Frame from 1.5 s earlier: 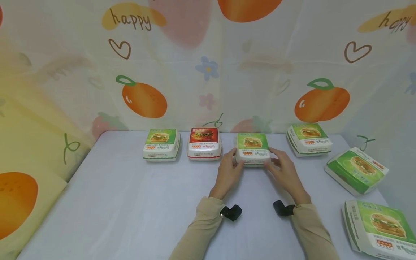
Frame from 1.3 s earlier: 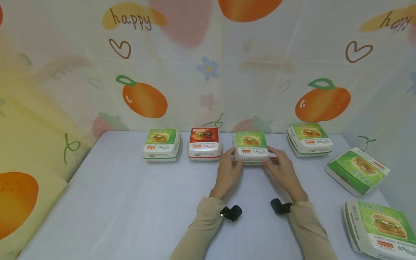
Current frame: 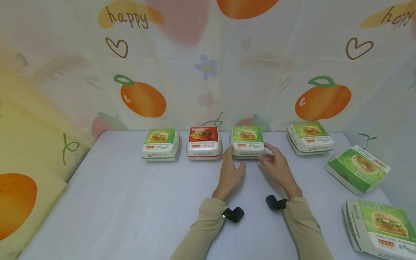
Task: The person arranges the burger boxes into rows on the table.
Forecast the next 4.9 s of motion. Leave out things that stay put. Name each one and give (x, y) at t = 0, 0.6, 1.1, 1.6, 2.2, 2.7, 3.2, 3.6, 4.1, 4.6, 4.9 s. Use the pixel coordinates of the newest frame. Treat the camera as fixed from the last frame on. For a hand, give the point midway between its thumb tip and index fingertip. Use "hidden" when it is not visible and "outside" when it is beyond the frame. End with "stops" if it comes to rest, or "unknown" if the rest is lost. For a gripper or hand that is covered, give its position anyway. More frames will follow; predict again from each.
green and white burger box: (310, 137) (310, 137) (310, 137) (310, 137) (310, 137) (310, 137) (309, 137) (309, 138) (303, 140) stops
left hand: (233, 153) (233, 152) (235, 150) (243, 150) (268, 149) (282, 150) (288, 149) (289, 149) (286, 149) stops
right hand: (258, 149) (260, 149) (264, 147) (280, 144) (304, 139) (311, 135) (317, 133) (316, 136) (309, 142) stops

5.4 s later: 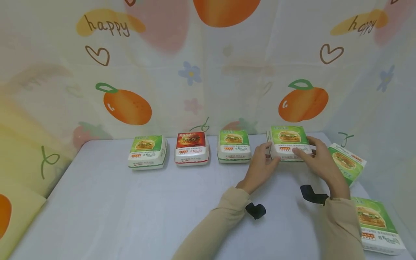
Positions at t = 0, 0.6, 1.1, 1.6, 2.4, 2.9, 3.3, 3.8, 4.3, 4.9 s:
green and white burger box: (289, 144) (280, 148) (268, 153) (251, 158) (220, 169) (205, 178) (189, 184) (172, 189) (157, 192) (142, 197)
left hand: (271, 149) (261, 155) (249, 160) (231, 167) (200, 175) (184, 182) (169, 187) (153, 189) (138, 190) (122, 196)
right hand: (294, 142) (287, 147) (275, 152) (258, 159) (229, 173) (214, 182) (202, 188) (186, 193) (172, 197) (156, 204)

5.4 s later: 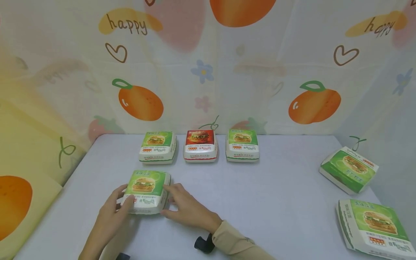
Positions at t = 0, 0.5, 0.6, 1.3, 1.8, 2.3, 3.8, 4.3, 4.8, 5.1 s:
left hand: (127, 189) (125, 188) (125, 187) (122, 185) (129, 182) (154, 179) (215, 188) (236, 189) (259, 192) (273, 195)
right hand: (159, 198) (156, 197) (157, 196) (159, 195) (173, 190) (198, 180) (268, 174) (293, 174) (321, 174) (334, 175)

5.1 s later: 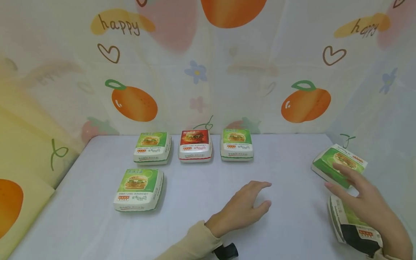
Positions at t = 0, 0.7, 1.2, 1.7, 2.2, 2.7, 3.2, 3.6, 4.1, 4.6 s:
green and white burger box: (361, 224) (361, 224) (361, 224) (360, 222) (348, 220) (335, 211) (321, 202) (308, 198) (294, 196) (283, 194)
left hand: (267, 192) (289, 197) (304, 204) (315, 211) (319, 212) (309, 203) (297, 195) (284, 190) (272, 190) (261, 188)
right hand: (325, 171) (352, 182) (362, 191) (364, 197) (354, 202) (343, 197) (330, 191) (318, 187) (303, 186) (291, 185)

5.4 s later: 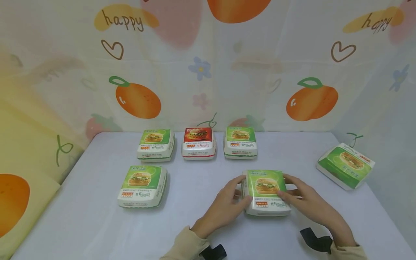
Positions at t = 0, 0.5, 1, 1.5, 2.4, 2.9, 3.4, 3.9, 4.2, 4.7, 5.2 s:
green and white burger box: (266, 192) (253, 192) (243, 191) (228, 188) (208, 184) (200, 182) (195, 182) stops
left hand: (245, 185) (232, 184) (222, 182) (209, 179) (190, 176) (183, 175) (180, 175) (178, 175) stops
right hand: (275, 183) (262, 183) (252, 187) (240, 188) (218, 183) (211, 182) (207, 183) stops

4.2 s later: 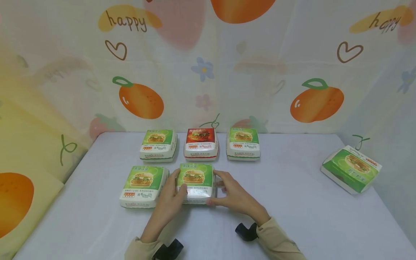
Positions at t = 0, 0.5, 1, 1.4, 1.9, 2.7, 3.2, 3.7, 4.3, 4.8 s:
left hand: (179, 176) (179, 175) (179, 174) (179, 173) (187, 169) (221, 168) (242, 168) (257, 167) (278, 165) (288, 165)
right hand: (206, 184) (206, 183) (206, 183) (212, 181) (232, 173) (270, 162) (294, 157) (327, 157) (356, 160) (361, 165)

